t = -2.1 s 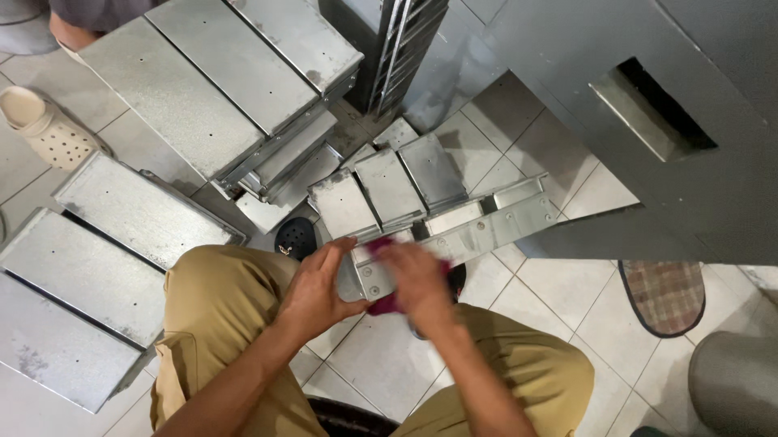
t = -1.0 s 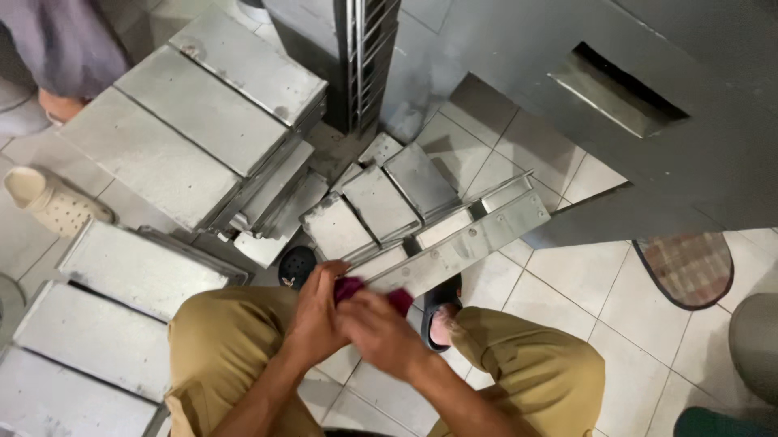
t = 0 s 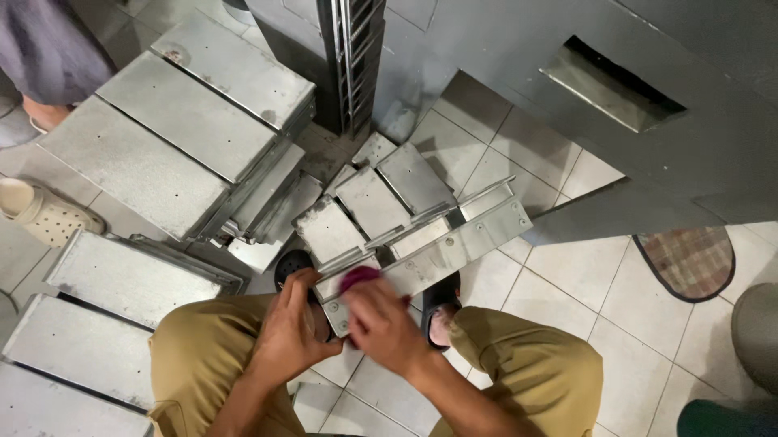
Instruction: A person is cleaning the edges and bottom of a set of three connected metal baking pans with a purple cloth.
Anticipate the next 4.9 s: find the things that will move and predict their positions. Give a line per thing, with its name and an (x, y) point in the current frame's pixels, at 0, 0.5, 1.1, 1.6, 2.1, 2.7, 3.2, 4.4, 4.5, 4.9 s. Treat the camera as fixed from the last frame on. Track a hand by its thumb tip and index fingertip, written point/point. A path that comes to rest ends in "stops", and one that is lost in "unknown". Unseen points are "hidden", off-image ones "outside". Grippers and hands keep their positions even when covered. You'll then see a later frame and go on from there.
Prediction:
purple cloth: (365, 283) (347, 291) (357, 298) (451, 239) (419, 258) (455, 249) (413, 256) (391, 288) (473, 244) (423, 257)
right hand: (358, 305)/(347, 296) (344, 311)/(333, 297) (335, 322)/(320, 311) (437, 252)/(435, 235) (420, 260)/(415, 243) (460, 234)/(452, 227) (414, 235)/(410, 230) (398, 273)/(388, 276) (474, 234)/(469, 228) (439, 257)/(429, 259)

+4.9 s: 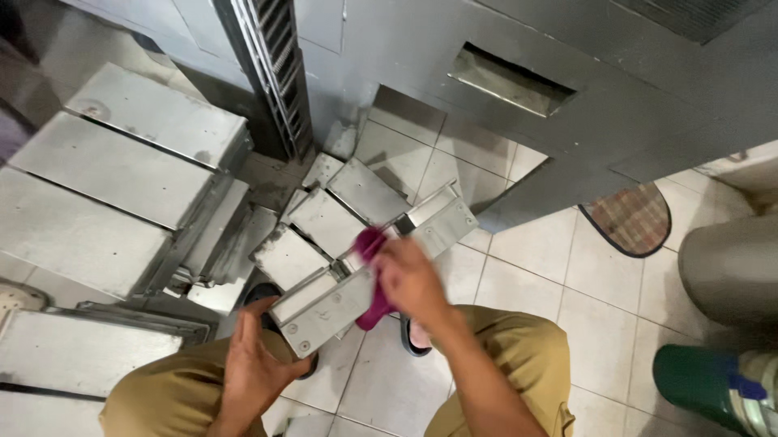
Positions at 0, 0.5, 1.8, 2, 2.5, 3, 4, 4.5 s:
purple cloth: (374, 269) (429, 228) (447, 208) (448, 209) (456, 201) (447, 207) (338, 286) (330, 287)
right hand: (390, 266)/(380, 271) (434, 219)/(427, 211) (447, 220)/(446, 193) (444, 219)/(436, 203) (455, 211)/(466, 185) (434, 218)/(444, 209) (330, 311)/(328, 294) (327, 316)/(325, 294)

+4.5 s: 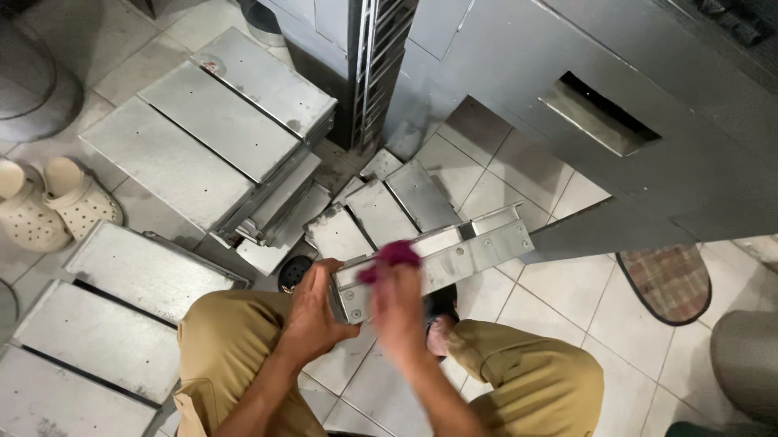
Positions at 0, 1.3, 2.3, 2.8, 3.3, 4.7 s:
purple cloth: (391, 262) (430, 249) (390, 263) (392, 266) (435, 253) (416, 259)
right hand: (383, 287)/(386, 268) (421, 266)/(412, 264) (390, 292)/(379, 276) (395, 297)/(388, 281) (423, 263)/(427, 250) (404, 279)/(405, 265)

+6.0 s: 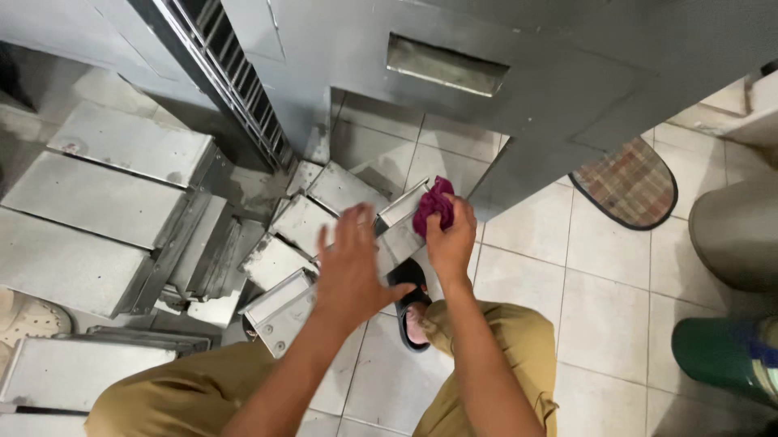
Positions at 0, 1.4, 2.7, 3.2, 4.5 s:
set of three connected metal baking pans: (355, 268) (347, 252) (313, 260) (286, 280) (295, 267)
purple cloth: (433, 208) (469, 211) (405, 222) (335, 248) (370, 214)
left hand: (408, 293)/(364, 212) (420, 246)/(383, 184) (259, 331)/(184, 258) (262, 341)/(211, 278) (264, 329)/(202, 273)
right hand: (437, 212)/(443, 195) (491, 210)/(487, 208) (412, 222)/(420, 220) (332, 253)/(336, 246) (364, 212)/(372, 209)

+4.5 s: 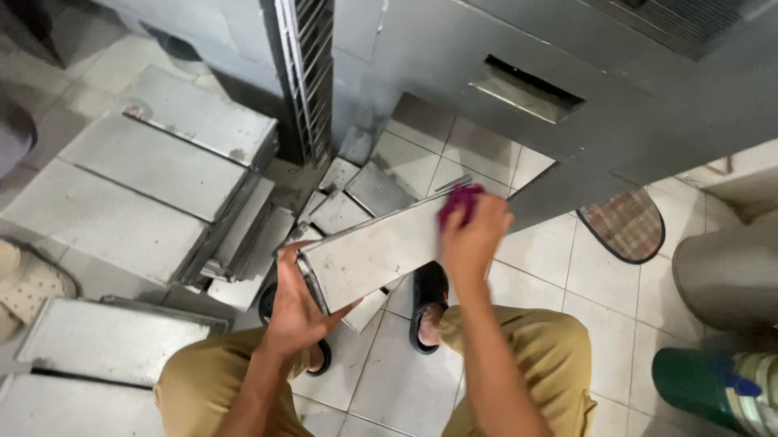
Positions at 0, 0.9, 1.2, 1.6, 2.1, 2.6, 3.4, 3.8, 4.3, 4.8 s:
set of three connected metal baking pans: (391, 246) (402, 255) (412, 250) (422, 241) (411, 240) (396, 245) (414, 243) (408, 244) (400, 244) (387, 239)
purple cloth: (458, 209) (406, 245) (422, 234) (491, 205) (485, 206) (485, 208) (363, 271) (472, 205) (474, 208) (470, 221)
left hand: (356, 301)/(306, 240) (359, 320)/(318, 266) (381, 313)/(331, 259) (401, 296)/(354, 241) (389, 295)/(343, 240) (373, 302)/(321, 251) (377, 313)/(330, 256) (388, 298)/(337, 244) (371, 300)/(323, 250) (359, 292)/(305, 239)
right hand: (452, 206)/(462, 204) (402, 256)/(399, 254) (411, 247)/(413, 245) (487, 206)/(498, 207) (481, 209)/(489, 204) (478, 213)/(481, 207) (371, 276)/(365, 291) (469, 211)/(477, 206) (472, 208)/(481, 203) (475, 209)/(476, 212)

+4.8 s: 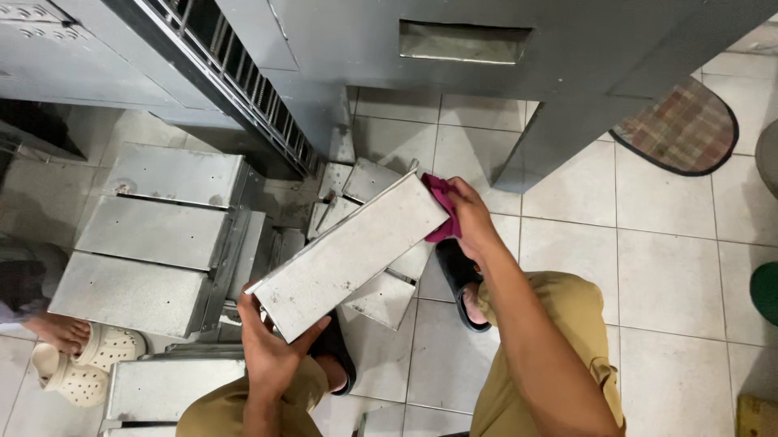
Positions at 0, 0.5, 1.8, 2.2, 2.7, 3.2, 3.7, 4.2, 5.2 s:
set of three connected metal baking pans: (349, 256) (376, 244) (363, 267) (369, 248) (374, 250) (372, 258) (374, 255) (378, 247) (356, 253)
purple cloth: (441, 208) (466, 194) (467, 233) (458, 212) (459, 215) (460, 221) (465, 229) (456, 209) (343, 243)
left hand: (326, 321)/(264, 281) (353, 316)/(293, 282) (332, 351)/(269, 268) (416, 272)/(381, 201) (425, 271)/(395, 201) (426, 279)/(399, 211) (428, 276)/(404, 210) (393, 294)/(345, 208) (325, 308)/(273, 252)
right hand: (444, 192)/(443, 197) (471, 182)/(470, 185) (459, 203)/(460, 219) (464, 190)/(461, 189) (469, 194)/(458, 192) (461, 208)/(458, 205) (466, 211)/(458, 208) (448, 204)/(451, 196) (334, 247)/(341, 243)

